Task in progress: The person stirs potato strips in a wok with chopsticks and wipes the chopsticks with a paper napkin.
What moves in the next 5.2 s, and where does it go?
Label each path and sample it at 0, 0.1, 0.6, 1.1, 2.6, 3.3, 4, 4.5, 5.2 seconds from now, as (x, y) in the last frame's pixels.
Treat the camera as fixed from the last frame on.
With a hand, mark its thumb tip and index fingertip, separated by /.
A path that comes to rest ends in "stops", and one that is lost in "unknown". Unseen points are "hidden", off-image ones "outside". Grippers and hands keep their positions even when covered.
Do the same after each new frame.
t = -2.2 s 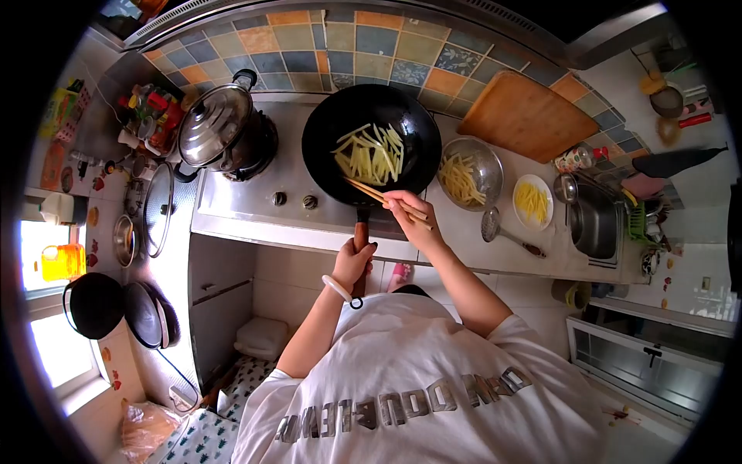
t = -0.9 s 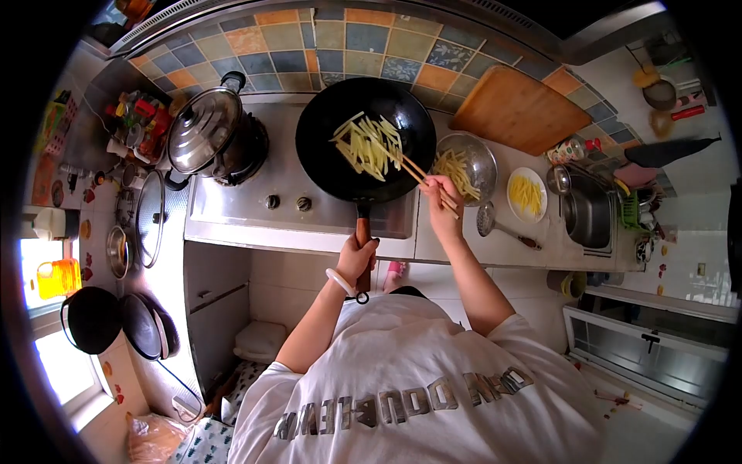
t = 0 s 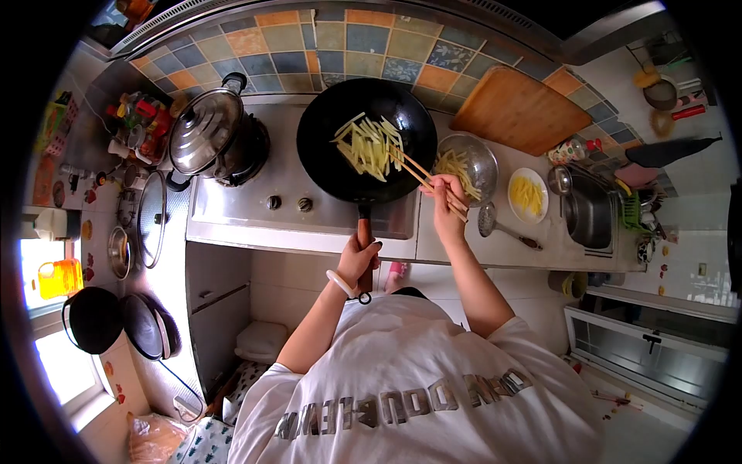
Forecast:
wooden chopsticks: (434, 186) (428, 189) (425, 193) (419, 207) (452, 213) (505, 206) (489, 189) (488, 186) (503, 172)
small bunch of potato strips: hidden hidden hidden hidden hidden hidden (454, 170) (444, 158) (452, 133)
left hand: (379, 243)/(373, 241) (379, 243)/(373, 239) (308, 214)/(318, 218) (304, 198)/(312, 207) (394, 216)/(390, 203) (439, 214)/(440, 196) (445, 201)/(433, 183) (448, 201)/(433, 181) (446, 213)/(433, 187)
right hand: (438, 180)/(434, 181) (435, 182)/(430, 183) (433, 190)/(426, 190) (427, 204)/(423, 203) (462, 214)/(455, 213) (513, 201)/(505, 200) (496, 183)/(491, 184) (506, 189)/(499, 190) (535, 186)/(526, 185)

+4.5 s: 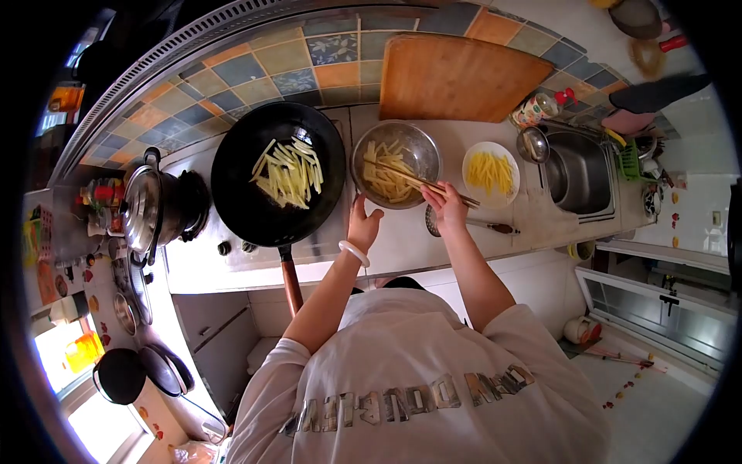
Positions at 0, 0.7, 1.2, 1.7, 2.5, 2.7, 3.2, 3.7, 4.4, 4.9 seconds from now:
wooden chopsticks: (425, 183) (423, 173) (317, 198) (283, 204) (288, 220) (289, 222) (293, 228) (293, 236) (311, 261) (384, 221)
small bunch of potato strips: (372, 161) (354, 141) (259, 203) (246, 208) hidden hidden hidden hidden hidden hidden
left hand: (379, 212)/(363, 192) (361, 240)/(346, 210) (277, 273)/(261, 248) (250, 283)/(234, 259) (254, 280)/(241, 256) (254, 280)/(242, 256) (260, 277)/(248, 253) (262, 276)/(251, 252) (275, 277)/(266, 250) (304, 272)/(298, 243)
right hand: (449, 182)/(441, 184) (469, 182)/(456, 183) (341, 180)/(335, 186) (279, 193)/(282, 197) (285, 215)/(285, 216) (287, 218)/(287, 218) (289, 226)/(288, 226) (288, 233)/(290, 232) (308, 256)/(313, 256) (396, 232)/(394, 222)

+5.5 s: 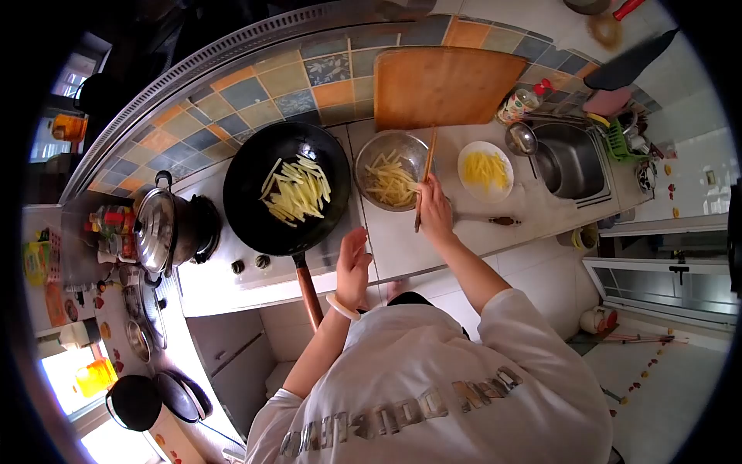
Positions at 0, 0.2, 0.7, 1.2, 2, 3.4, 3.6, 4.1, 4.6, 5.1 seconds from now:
left hand: (366, 257)/(362, 230) (374, 256)/(369, 229) (373, 257)/(368, 233) (330, 282)/(325, 258) (266, 340)/(268, 326) (252, 262)/(249, 252) (262, 269)/(264, 260) (251, 261)/(254, 250) (256, 263)/(255, 254) (257, 267)/(256, 259)
right hand: (420, 197)/(422, 188) (422, 193)/(421, 183) (419, 195)/(415, 179) (359, 254)/(345, 233) (288, 352)/(281, 340) (284, 275)/(285, 270) (283, 277)/(282, 271) (279, 276)/(278, 269) (274, 273)/(276, 269) (266, 274)/(265, 265)

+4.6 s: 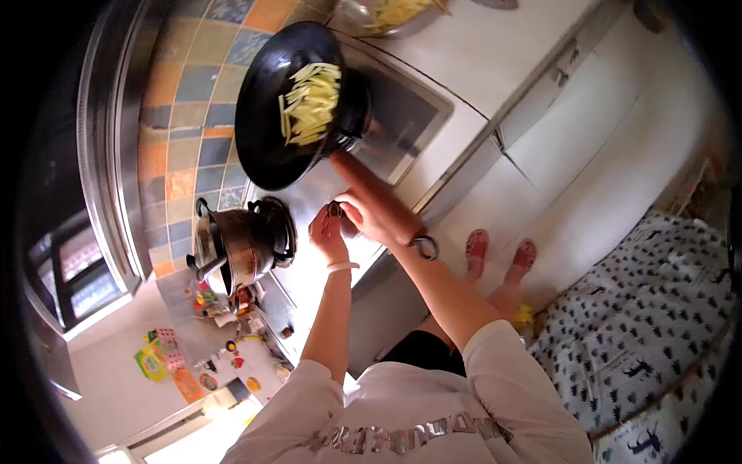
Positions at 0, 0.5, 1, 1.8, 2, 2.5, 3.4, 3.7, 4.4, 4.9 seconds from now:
left hand: (334, 218)/(325, 209) (330, 219)/(322, 210) (327, 219)/(321, 212) (327, 222)/(320, 212) (328, 222)/(320, 212) (321, 231)/(312, 222) (350, 223)/(340, 213) (373, 211)/(349, 194) (422, 205)/(389, 179) (329, 218)/(314, 206)
right hand: (345, 209)/(342, 201) (334, 216)/(327, 206) (327, 211)/(314, 205) (330, 211)/(318, 206) (329, 211)/(318, 207) (323, 217)/(309, 205) (361, 204)/(360, 193) (370, 190)/(365, 172) (410, 165)/(416, 137) (408, 163)/(411, 142)

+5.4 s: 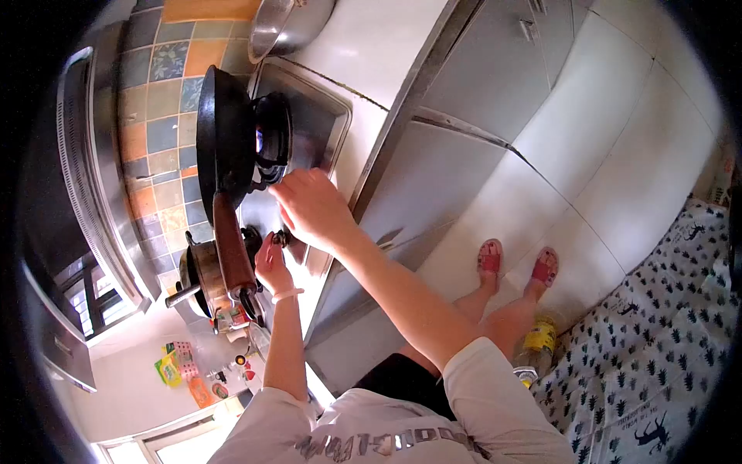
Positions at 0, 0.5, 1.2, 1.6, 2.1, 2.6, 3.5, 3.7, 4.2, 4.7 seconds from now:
right hand: (284, 205)/(280, 189) (285, 208)/(277, 194) (287, 209)/(281, 197) (289, 209)/(286, 200) stops

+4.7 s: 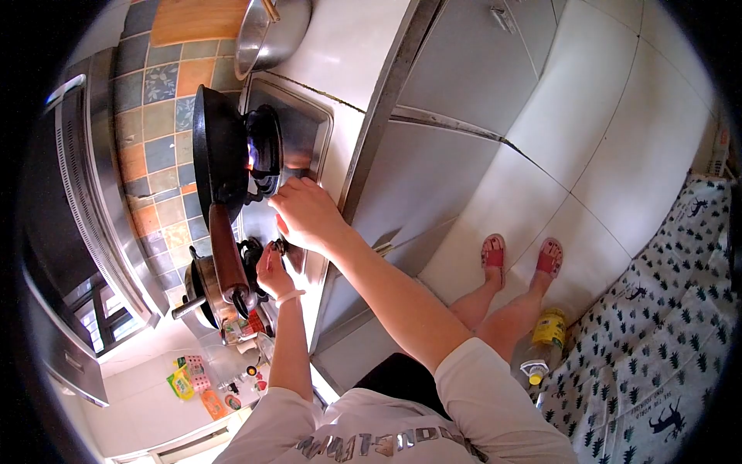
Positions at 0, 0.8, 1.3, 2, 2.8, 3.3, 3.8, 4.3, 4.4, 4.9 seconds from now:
wooden chopsticks: (269, 9) (269, 9) (269, 9) (269, 9) (269, 9) (269, 9) outside outside outside (203, 2)
left hand: (274, 253)/(270, 245) (281, 253)/(273, 246) (265, 275)/(259, 265) (235, 263)/(248, 235) (185, 296)/(172, 268) (165, 240)/(153, 206) (175, 101)/(175, 86) (86, 115)/(85, 115) unknown
right hand: (284, 216)/(283, 208) (282, 216)/(275, 212) (231, 224)/(247, 233) (228, 277)/(236, 265) (214, 265)/(226, 238) (192, 60)/(177, 62) outside/(241, 8) (252, 0)/(249, 8) outside/(247, 6) (176, 15)/(161, 22)

